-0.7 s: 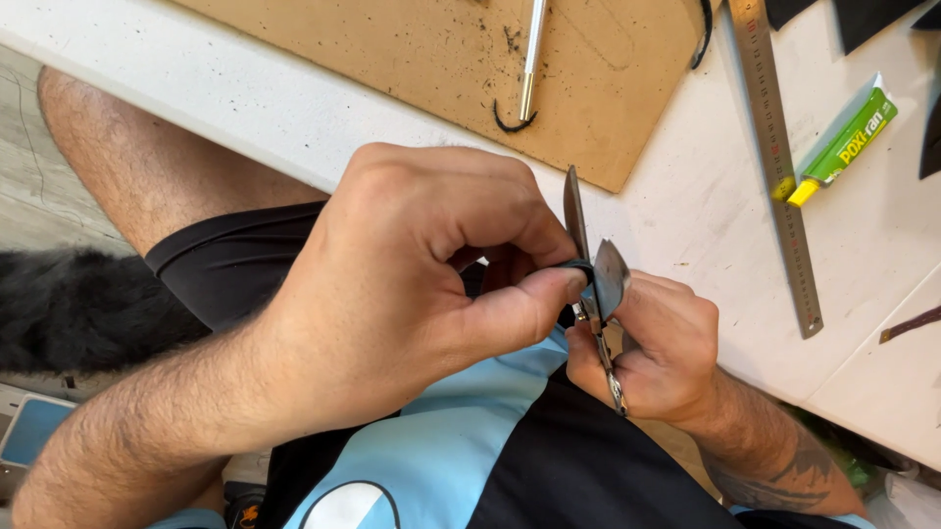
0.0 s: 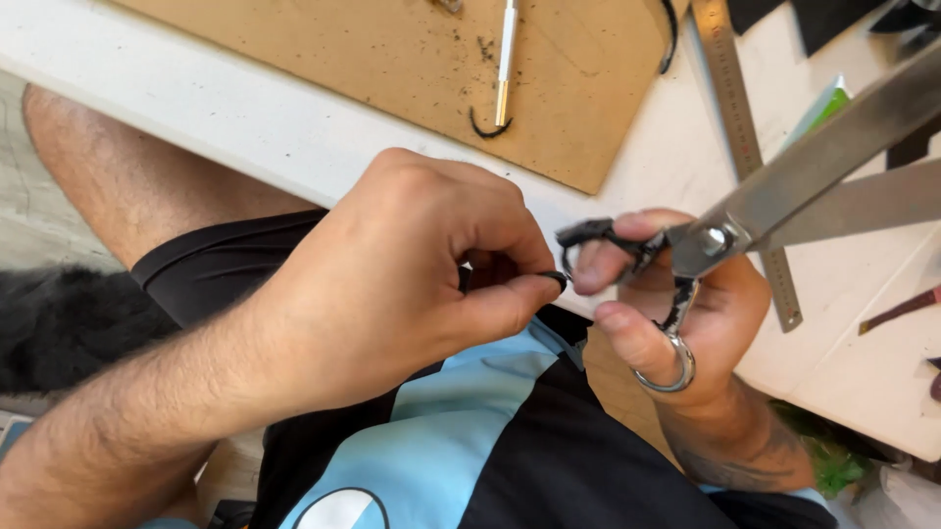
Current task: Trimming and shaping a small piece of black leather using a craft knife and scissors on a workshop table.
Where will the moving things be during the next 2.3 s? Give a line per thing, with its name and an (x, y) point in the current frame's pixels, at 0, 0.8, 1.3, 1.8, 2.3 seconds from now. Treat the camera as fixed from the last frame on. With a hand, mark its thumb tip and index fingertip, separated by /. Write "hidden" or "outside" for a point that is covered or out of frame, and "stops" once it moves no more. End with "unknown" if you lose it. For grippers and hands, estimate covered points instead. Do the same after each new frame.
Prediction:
large steel scissors: (719, 240) (793, 206) (696, 200) (550, 273) (550, 282)
small black leather piece: (551, 278) (587, 251) (556, 222) (548, 218) (541, 229)
left hand: (541, 284)/(534, 292) (599, 296)/(588, 240) (574, 230)/(554, 236) (559, 217)/(542, 228) (556, 230)/(531, 237)
right hand: (600, 309)/(624, 228) (611, 257)/(668, 183) (575, 262)/(601, 190) (518, 309)/(524, 304) (523, 313)/(534, 313)

